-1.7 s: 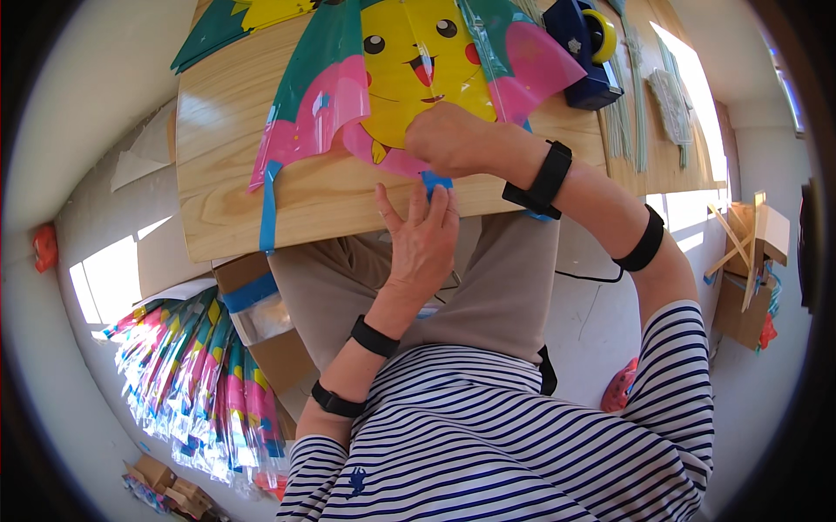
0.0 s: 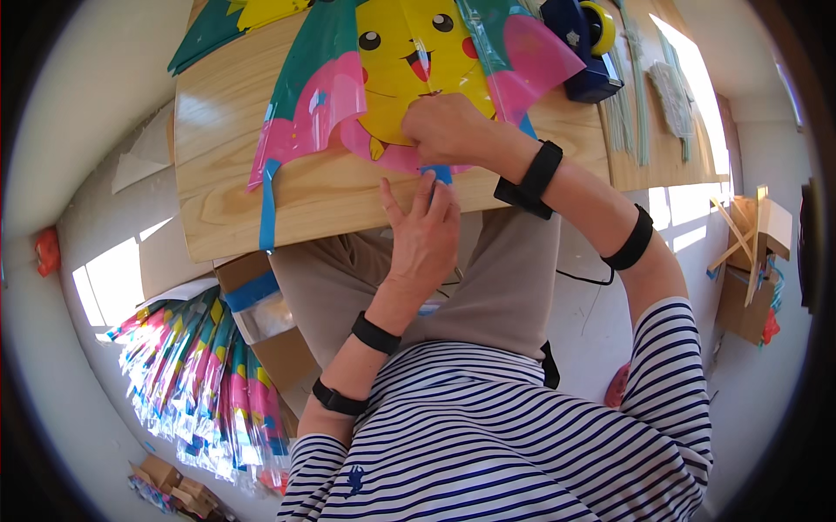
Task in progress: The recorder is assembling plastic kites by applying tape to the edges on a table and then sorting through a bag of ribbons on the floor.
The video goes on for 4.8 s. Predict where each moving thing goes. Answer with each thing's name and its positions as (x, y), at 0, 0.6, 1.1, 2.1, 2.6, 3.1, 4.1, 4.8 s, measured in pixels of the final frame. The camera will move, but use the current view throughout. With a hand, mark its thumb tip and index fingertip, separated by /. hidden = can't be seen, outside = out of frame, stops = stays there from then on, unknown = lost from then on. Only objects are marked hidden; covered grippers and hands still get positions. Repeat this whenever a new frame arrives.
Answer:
right hand: (424, 135)/(419, 129) (430, 153)/(431, 146) (435, 128)/(446, 124) (606, 85)/(602, 89) (610, 113)/(599, 111) (596, 98)/(593, 95) (459, 144)/(462, 141) (438, 148)/(437, 145)

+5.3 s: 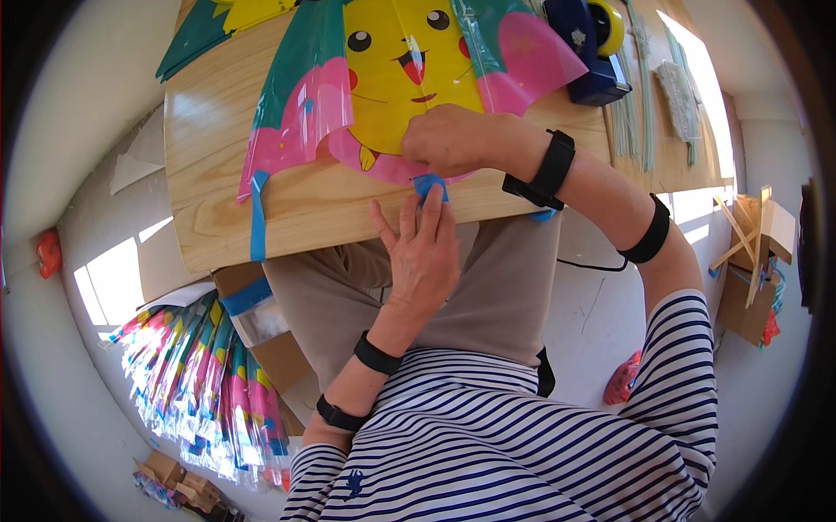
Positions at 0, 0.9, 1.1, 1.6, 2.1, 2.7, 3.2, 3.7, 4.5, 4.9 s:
Pikachu plastic kite with blue tails: (411, 69) (411, 69) (411, 69) (411, 69) (411, 69) (411, 66) (401, 59) (297, 12) (298, 20) (298, 20)
left hand: (450, 240)/(445, 208) (456, 239)/(449, 205) (460, 241)/(450, 206) (459, 240)/(451, 205) (459, 241)/(448, 208) (429, 230)/(417, 188) (320, 106)/(309, 91) (195, 42)/(193, 39) (287, 290)/(266, 271) (262, 338)/(247, 337)
right hand: (430, 159)/(425, 157) (434, 154)/(430, 150) (431, 155)/(434, 143) (439, 145)/(448, 134) (428, 151)/(444, 136) (510, 109)/(533, 103) (514, 67)/(513, 63) (442, 5)/(438, 2) (506, 176)/(508, 143) (518, 165)/(522, 132)

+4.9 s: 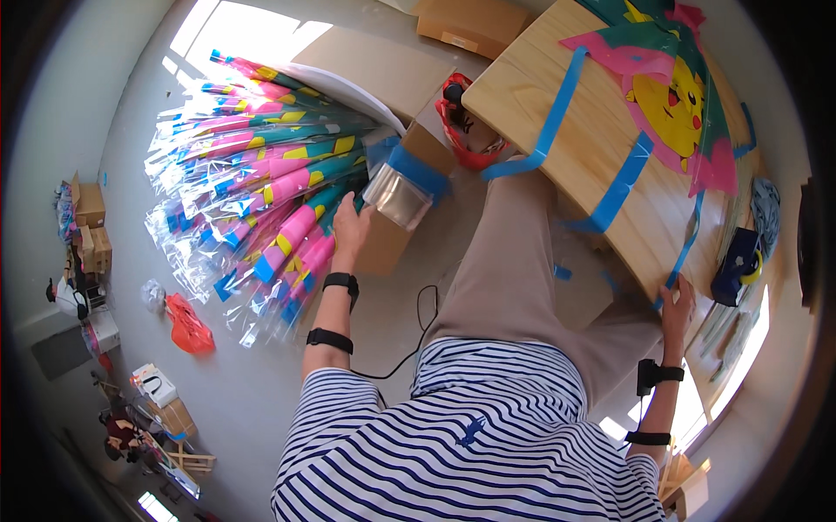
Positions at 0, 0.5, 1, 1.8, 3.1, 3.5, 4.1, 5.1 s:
left hand: (371, 207)/(354, 193) (368, 204)/(363, 197) (354, 200)/(339, 186) (498, 198)/(504, 181) unknown
right hand: (665, 289)/(680, 274) (658, 287)/(676, 273) (653, 286)/(672, 274) (632, 370)/(656, 363) unknown

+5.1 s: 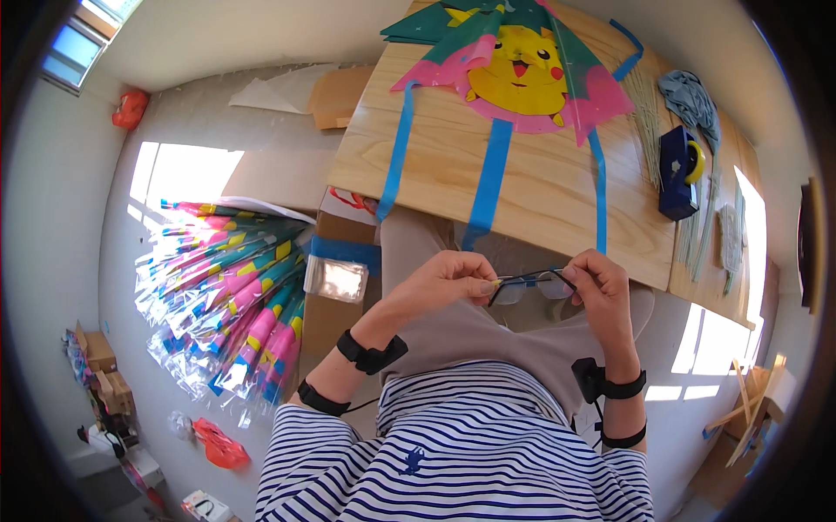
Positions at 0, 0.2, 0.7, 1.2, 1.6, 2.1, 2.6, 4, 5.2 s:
dark-framed eyeglasses: (532, 284) (500, 281) (403, 246) (393, 213) hidden hidden hidden hidden hidden
left hand: (491, 289)/(493, 291) (468, 289)/(471, 293) (377, 264)/(380, 271) (383, 217)/(383, 223) (389, 224)/(387, 222) (352, 192)/(346, 184) (459, 201)/(462, 181) (258, 401)/(264, 381) (434, 325)/(417, 278)
right hand: (569, 268)/(570, 279) (534, 261)/(537, 270) (484, 244)/(480, 238) (548, 265)/(544, 268) (559, 291)/(555, 292) (615, 332)/(639, 315) (617, 326)/(638, 310) (518, 507)/(496, 502) outside

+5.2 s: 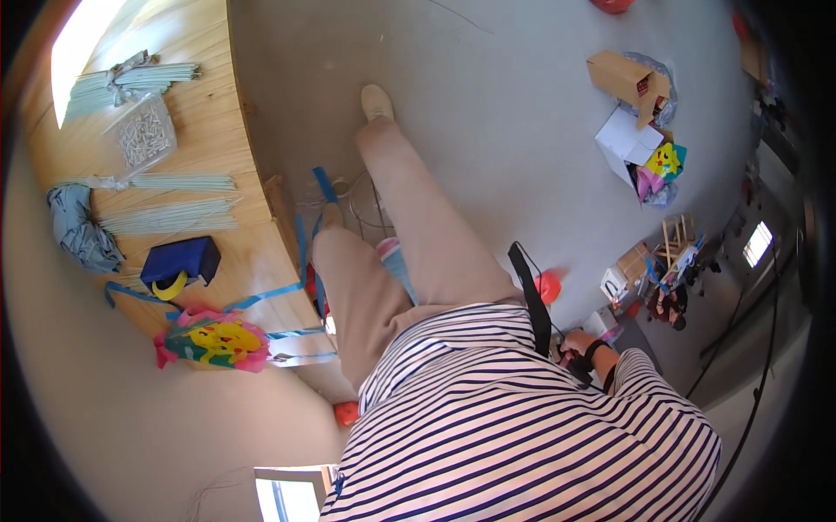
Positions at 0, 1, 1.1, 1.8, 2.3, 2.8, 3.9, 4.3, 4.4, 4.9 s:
left hand: (377, 397)/(366, 389) (522, 353)/(509, 351) (524, 355)/(511, 352) (451, 323)/(437, 325) (478, 367)/(478, 356) (566, 327)/(567, 319) (535, 289)/(536, 274) (516, 271)/(516, 255) (514, 271)/(514, 255) (533, 267)/(535, 251)
right hand: (560, 349)/(564, 356) (619, 229)/(618, 218) (621, 229)/(619, 219) (641, 219)/(640, 211) (661, 164)/(658, 157) (660, 126)/(657, 117) (536, 11)/outside outside outside (495, 3)/outside

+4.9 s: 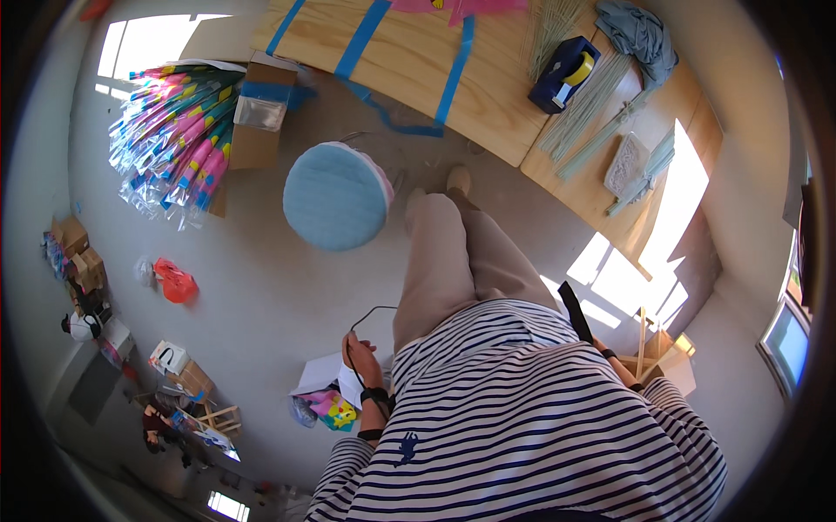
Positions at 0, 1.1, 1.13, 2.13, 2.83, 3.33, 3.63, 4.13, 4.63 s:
left hand: (349, 334)/(356, 332) (311, 282)/(310, 281) (310, 280)/(309, 277) (511, 357)/(511, 353) (510, 385)/(512, 380) (484, 393)/(488, 388) (479, 381)/(485, 376) (467, 369)/(474, 368) (475, 363)/(476, 364)
right hand: (566, 348)/(567, 347) (435, 384)/(429, 382) (431, 385)/(425, 383) (441, 407)/(440, 403) (466, 408)/(463, 405) (476, 400)/(474, 398) (473, 386)/(473, 384) (456, 396)/(454, 397) (468, 393)/(469, 391)

